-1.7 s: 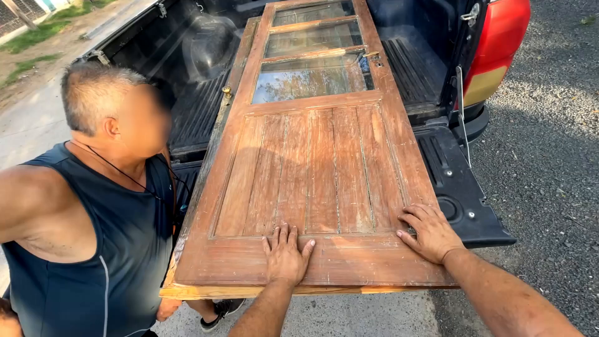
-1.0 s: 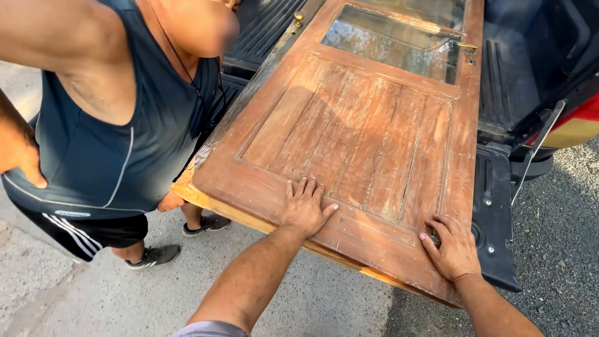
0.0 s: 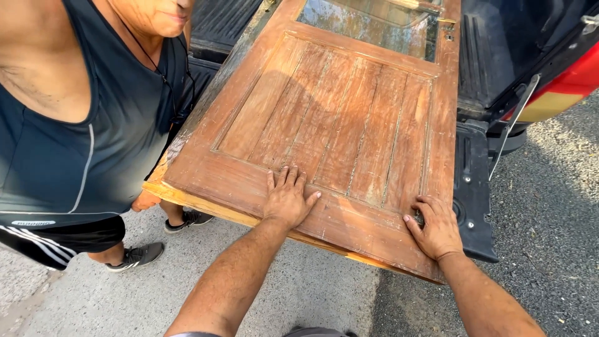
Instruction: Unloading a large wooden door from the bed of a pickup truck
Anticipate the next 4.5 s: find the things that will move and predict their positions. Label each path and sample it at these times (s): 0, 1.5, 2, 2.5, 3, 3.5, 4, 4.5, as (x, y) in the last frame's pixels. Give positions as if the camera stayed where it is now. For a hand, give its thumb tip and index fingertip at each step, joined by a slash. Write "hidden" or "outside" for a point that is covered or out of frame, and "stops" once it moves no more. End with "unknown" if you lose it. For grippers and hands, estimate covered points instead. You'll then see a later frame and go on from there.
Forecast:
brown wooden door with glass panes: (358, 60) (360, 59) (361, 60) (359, 59) (361, 56) (363, 58) (377, 59) (432, 82)
left hand: (319, 194)/(304, 176) (320, 194)/(304, 176) (319, 194)/(304, 176) (320, 195)/(303, 167) (318, 190)/(303, 162) (320, 193)/(304, 176) (319, 193)/(305, 176) (329, 213)/(312, 181)
right hand: (405, 217)/(412, 207) (406, 218)/(411, 204) (406, 218)/(410, 204) (405, 220)/(409, 206) (407, 212)/(412, 197) (405, 217)/(410, 202) (406, 217)/(412, 202) (428, 266)/(441, 239)

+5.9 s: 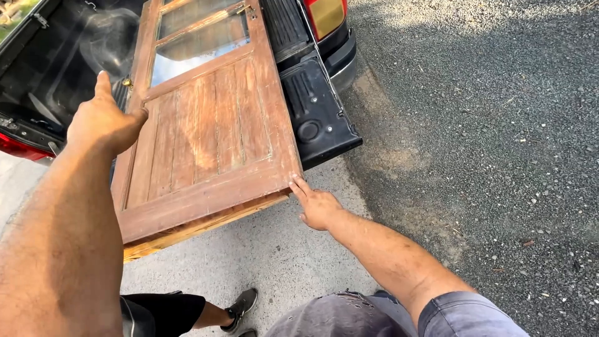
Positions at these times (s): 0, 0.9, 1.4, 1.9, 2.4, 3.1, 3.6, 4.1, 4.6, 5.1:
brown wooden door with glass panes: (199, 82) (189, 81) (166, 90) (154, 101) (158, 108) (156, 101) (147, 91) (146, 91) (149, 90) (162, 83)
left hand: (143, 109)/(98, 73) (241, 168)/(224, 155) (291, 259)/(280, 233) (292, 306)/(287, 285) (293, 307)/(286, 291) (235, 234)/(229, 219) (195, 207)/(186, 187) (181, 211)/(169, 190) (179, 201)/(166, 189) (183, 202)/(169, 190)
right hand: (301, 217)/(291, 183) (303, 219)/(292, 183) (302, 218)/(290, 182) (298, 219)/(286, 183) (306, 218)/(293, 182) (276, 194)/(286, 182) (233, 203)/(229, 181) (238, 204)/(225, 180) (256, 208)/(235, 182) (252, 206)/(235, 183)

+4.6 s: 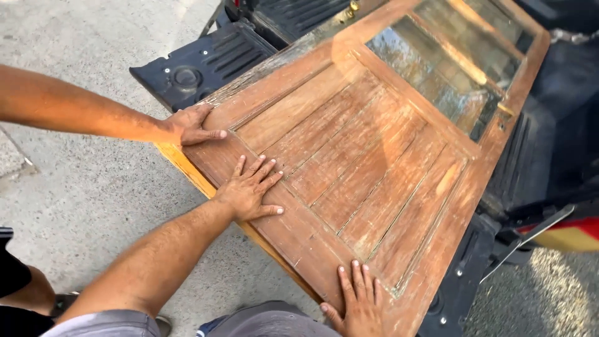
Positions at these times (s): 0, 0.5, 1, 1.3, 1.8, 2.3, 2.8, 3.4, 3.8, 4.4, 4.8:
brown wooden door with glass panes: (408, 105) (425, 117) (413, 107) (403, 109) (392, 113) (387, 115) (388, 114) (391, 114) (402, 106) (421, 103) (425, 105)
right hand: (321, 305)/(341, 268) (324, 308)/(341, 271) (325, 304)/(342, 266) (383, 217)/(416, 176) (443, 103)/(488, 66) (429, 79)/(471, 50) (429, 72)/(473, 43) (406, 90)/(432, 56) (348, 277)/(355, 245) (348, 283)/(358, 260) (350, 284)/(359, 262)

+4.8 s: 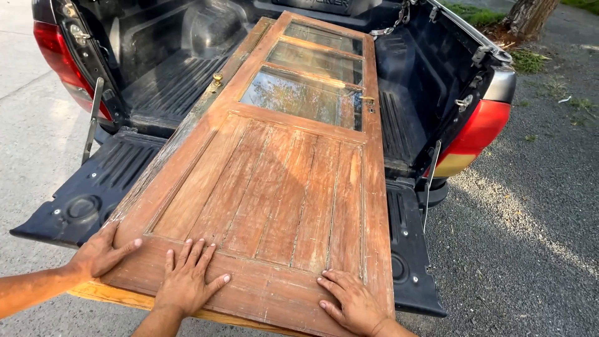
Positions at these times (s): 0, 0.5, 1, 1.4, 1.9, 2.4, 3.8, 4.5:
right hand: (321, 303)/(318, 280) (322, 304)/(320, 280) (323, 303)/(320, 280) (323, 303)/(321, 281) (334, 263)/(345, 228) (390, 122)/(410, 107) (354, 252)/(357, 239) (356, 248)/(360, 240)

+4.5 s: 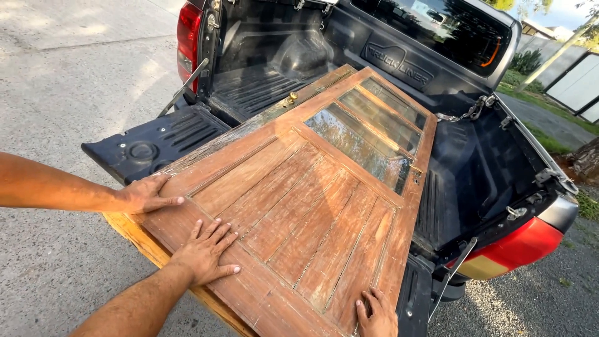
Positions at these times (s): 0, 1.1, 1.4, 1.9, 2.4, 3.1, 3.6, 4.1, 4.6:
brown wooden door with glass panes: (343, 168) (350, 169) (353, 170) (354, 171) (355, 171) (352, 171) (349, 170) (348, 170) (344, 171)

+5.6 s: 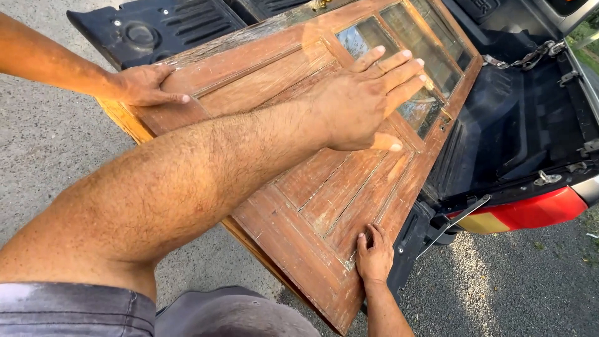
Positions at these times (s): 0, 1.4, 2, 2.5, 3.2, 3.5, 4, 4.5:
brown wooden door with glass panes: (368, 95) (375, 93) (386, 96) (390, 98) (387, 102) (387, 99) (390, 101) (376, 98)
left hand: (397, 151)/(422, 81) (281, 196)/(285, 161) (273, 205)/(276, 176) (274, 205)/(279, 176) (275, 209)/(279, 180) (274, 210)/(281, 178) (272, 207)/(278, 178) (274, 208)/(282, 173)

